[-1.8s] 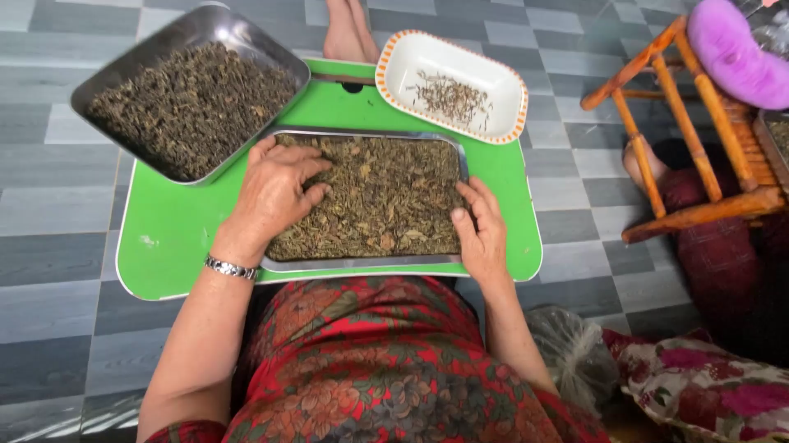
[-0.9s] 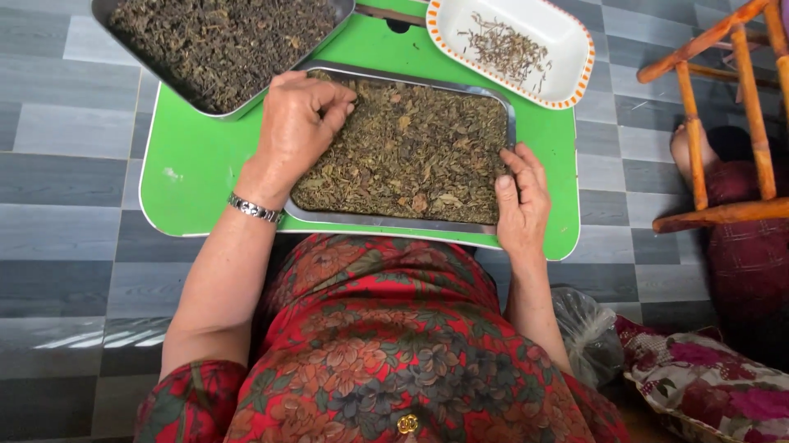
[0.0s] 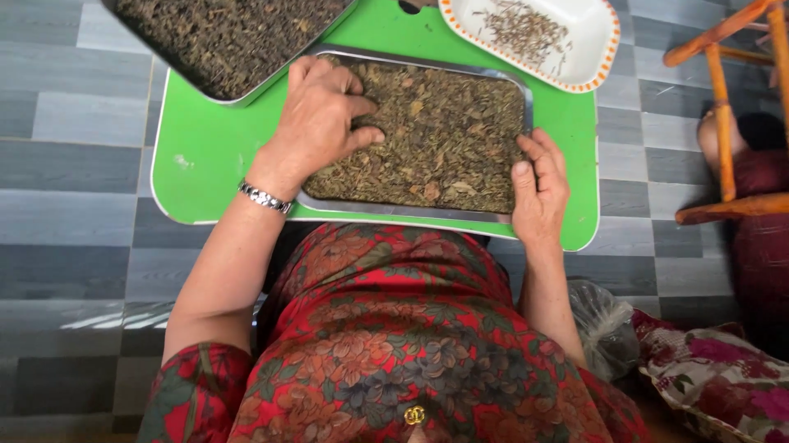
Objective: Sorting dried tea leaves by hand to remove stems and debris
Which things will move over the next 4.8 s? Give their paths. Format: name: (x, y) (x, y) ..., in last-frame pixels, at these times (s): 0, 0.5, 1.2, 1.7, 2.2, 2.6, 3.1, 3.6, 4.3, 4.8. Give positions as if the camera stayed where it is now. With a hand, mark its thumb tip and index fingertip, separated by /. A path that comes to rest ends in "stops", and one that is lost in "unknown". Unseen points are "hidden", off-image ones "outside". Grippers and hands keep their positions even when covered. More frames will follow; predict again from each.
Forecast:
left hand: (383, 146)/(373, 111) (390, 111)/(378, 90) (376, 117)/(373, 112) (367, 116)/(375, 120) (361, 109)/(374, 112) (363, 112)/(371, 116) (374, 119)/(370, 119) (377, 122)/(370, 112) (369, 108)/(363, 112) (355, 90)/(359, 96)

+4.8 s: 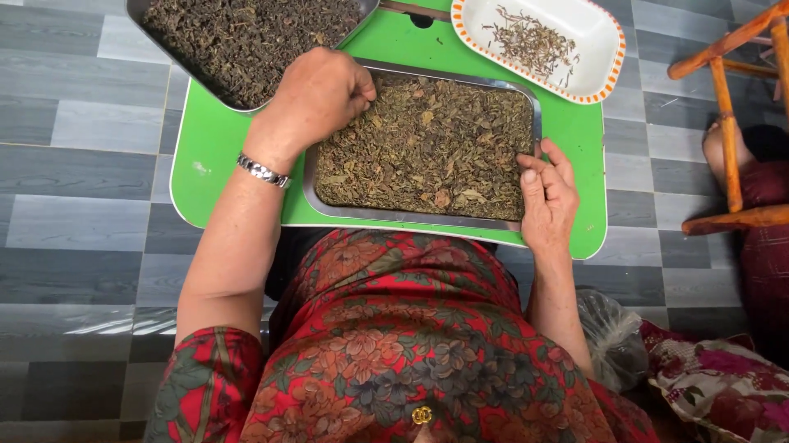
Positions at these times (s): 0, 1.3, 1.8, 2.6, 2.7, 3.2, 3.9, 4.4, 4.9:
small dried tea leaf: hidden hidden (387, 97) (387, 105) (388, 108) (398, 109) (426, 94) hidden hidden
left hand: (368, 100)/(372, 106) (372, 102)/(366, 105) (386, 90)/(386, 102) (390, 102)/(388, 115) (389, 103)/(384, 116) (391, 109)/(391, 121) (386, 98)/(393, 107) (396, 111)/(389, 128) (386, 111)/(385, 133)
right hand: (529, 174)/(521, 158) (528, 175)/(521, 160) (535, 160)/(536, 139) (384, 107)/(391, 96) (388, 107)/(389, 98) (410, 101)/(402, 106) (435, 95)/(426, 95) (335, 6)/(338, 15) (269, 33)/(301, 39)

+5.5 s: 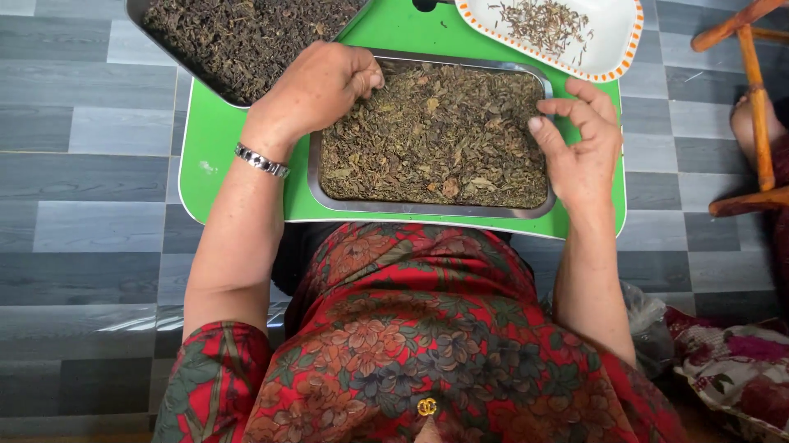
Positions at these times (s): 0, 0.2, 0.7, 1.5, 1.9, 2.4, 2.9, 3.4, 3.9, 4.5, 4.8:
left hand: (375, 76)/(377, 88) (374, 73)/(379, 84) (356, 83)/(368, 103) (378, 81)/(383, 84) (399, 88)/(376, 95) (400, 87)/(404, 77) (428, 97)/(424, 99) (413, 107)/(411, 108) (416, 105)/(418, 95) stops
right hand: (534, 119)/(542, 106) (525, 133)/(536, 116) (527, 145)/(535, 129) (528, 143)/(534, 131) (529, 140)/(535, 129) (528, 141)/(534, 130) (529, 143)/(534, 132) (530, 144)/(533, 132) (531, 142)/(534, 131) stops

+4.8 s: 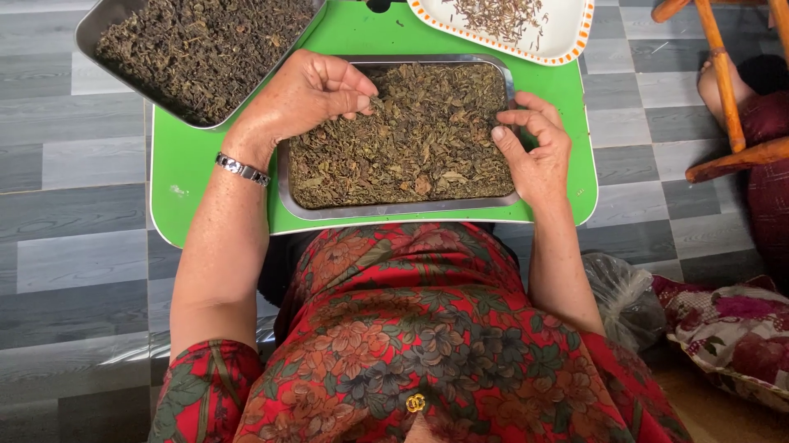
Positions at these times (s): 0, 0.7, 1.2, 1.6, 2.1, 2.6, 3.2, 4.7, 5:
left hand: (368, 102)/(374, 96) (374, 104)/(380, 97) (376, 106)/(381, 98) (378, 105)/(380, 106) (372, 102)/(378, 99) (354, 97)/(369, 89) (366, 116)/(364, 82) (349, 82)/(352, 83) (374, 108)/(369, 95)
right hand: (495, 129)/(499, 116) (383, 117)/(384, 98) (378, 114)/(384, 96) (387, 108)/(390, 99) (400, 104)/(397, 98) (413, 126)/(407, 119) (475, 146)/(478, 122) (476, 153)/(479, 130) (476, 154)/(478, 131)

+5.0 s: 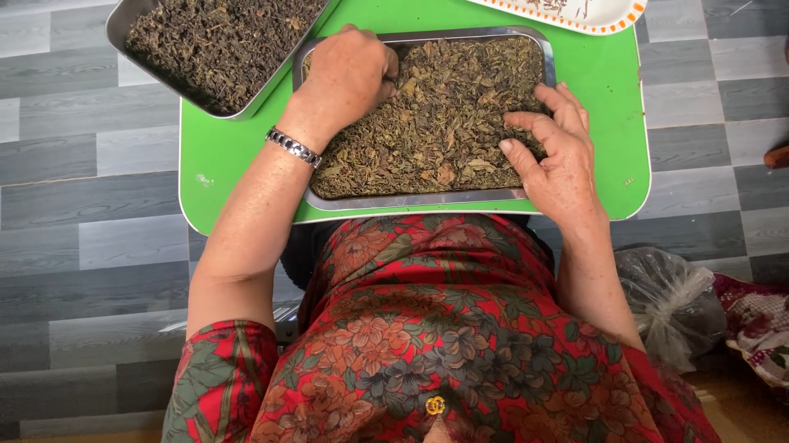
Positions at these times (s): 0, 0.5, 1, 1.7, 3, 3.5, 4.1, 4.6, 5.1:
left hand: (398, 93)/(393, 80) (362, 90)/(356, 92) (357, 71)/(366, 86) (365, 68)/(386, 81) (389, 79)/(389, 82) (393, 102)/(405, 93) (394, 112)/(403, 97) (397, 131)/(414, 111) (403, 96)/(408, 90)
right hand: (505, 142)/(509, 116) (507, 141)/(510, 118) (506, 142)/(509, 119) (506, 142)/(510, 119) (497, 123)/(499, 97) (417, 113)/(410, 96) (403, 96)/(384, 92) (401, 107)/(398, 111) (403, 88)/(406, 88)

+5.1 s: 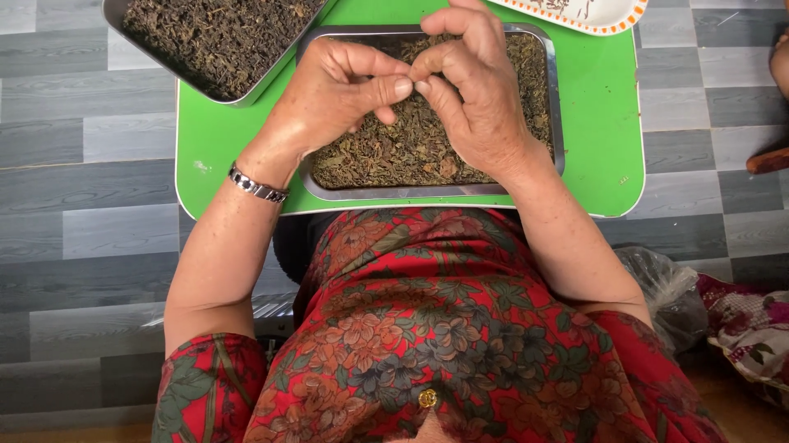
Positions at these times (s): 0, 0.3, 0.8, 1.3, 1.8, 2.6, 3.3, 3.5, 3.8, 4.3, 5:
left hand: (413, 85)/(418, 79) (403, 72)/(397, 79) (329, 36)/(319, 47) (347, 53)/(342, 61) (349, 57)/(343, 64) (392, 136)/(393, 131) (390, 82)/(393, 88) (400, 101)/(397, 87) (388, 77)/(382, 89) (376, 78)/(381, 88) (384, 97)/(386, 102)
right hand: (415, 76)/(417, 76) (404, 68)/(414, 66) (413, 142)/(411, 140) (403, 140)/(390, 132) (397, 142)/(413, 152) (427, 123)/(424, 119) (436, 125)/(430, 120) (438, 130)/(419, 129) (443, 135)/(432, 122) (474, 141)/(474, 121) (475, 144)/(473, 126)

